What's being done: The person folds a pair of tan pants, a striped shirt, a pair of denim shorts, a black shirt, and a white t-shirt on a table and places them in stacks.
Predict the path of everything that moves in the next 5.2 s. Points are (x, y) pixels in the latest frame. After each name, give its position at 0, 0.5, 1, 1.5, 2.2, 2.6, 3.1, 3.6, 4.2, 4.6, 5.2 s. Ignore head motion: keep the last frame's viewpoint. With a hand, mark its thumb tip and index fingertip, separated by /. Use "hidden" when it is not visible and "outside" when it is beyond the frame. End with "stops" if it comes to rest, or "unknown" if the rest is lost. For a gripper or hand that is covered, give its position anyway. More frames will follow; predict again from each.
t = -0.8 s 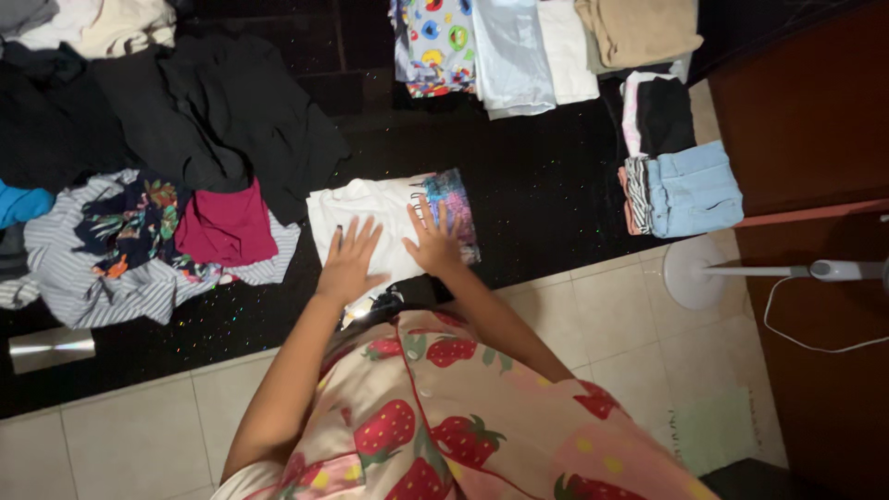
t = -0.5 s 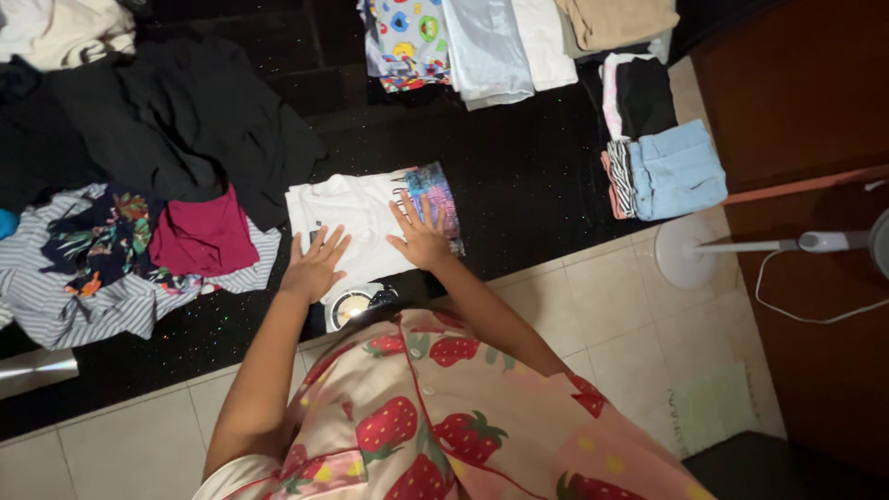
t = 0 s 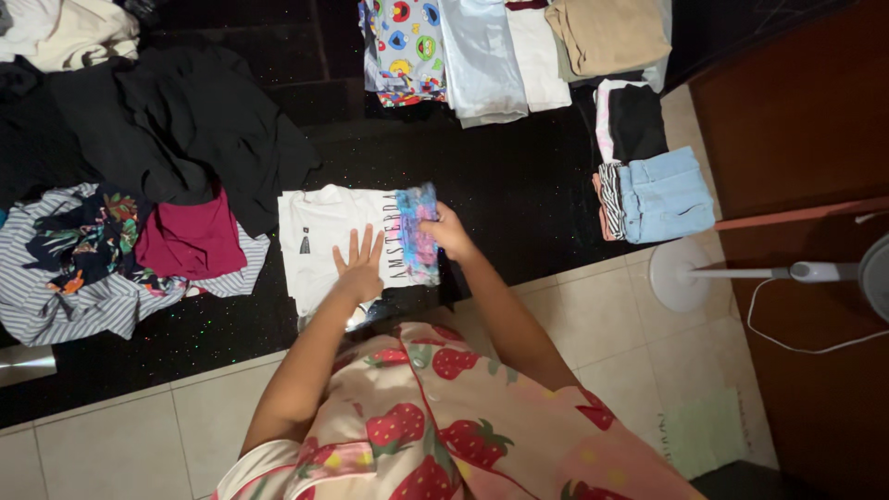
white t-shirt with colorful print: (360, 243) (325, 235) (322, 220) (368, 225) (609, 228) (619, 182) (617, 116) (591, 127) (597, 136) (576, 185) hidden
folded black shirt: (638, 122) (638, 122) (638, 122) (638, 122) (638, 122) (638, 122) (638, 122) (622, 122) (702, 112) (632, 124) (602, 142)
left hand: (375, 285)/(382, 234) (306, 239)/(304, 226) (300, 221)/(290, 203) (338, 190)/(350, 194) (589, 228)/(592, 206) (598, 168)/(598, 157) (577, 123)/(570, 101) (558, 137)/(545, 116) (562, 143)/(561, 141) (563, 145)/(552, 137) (588, 170)/(596, 135)
right hand: (417, 226)/(416, 206) (327, 246)/(321, 204) (342, 211)/(367, 176) (386, 203)/(386, 187) (638, 201)/(618, 194) (637, 169)/(625, 161) (646, 119)/(642, 115) (604, 130)/(599, 122) (701, 122)/(683, 123) (647, 132)/(631, 131) (595, 177)/(603, 137)

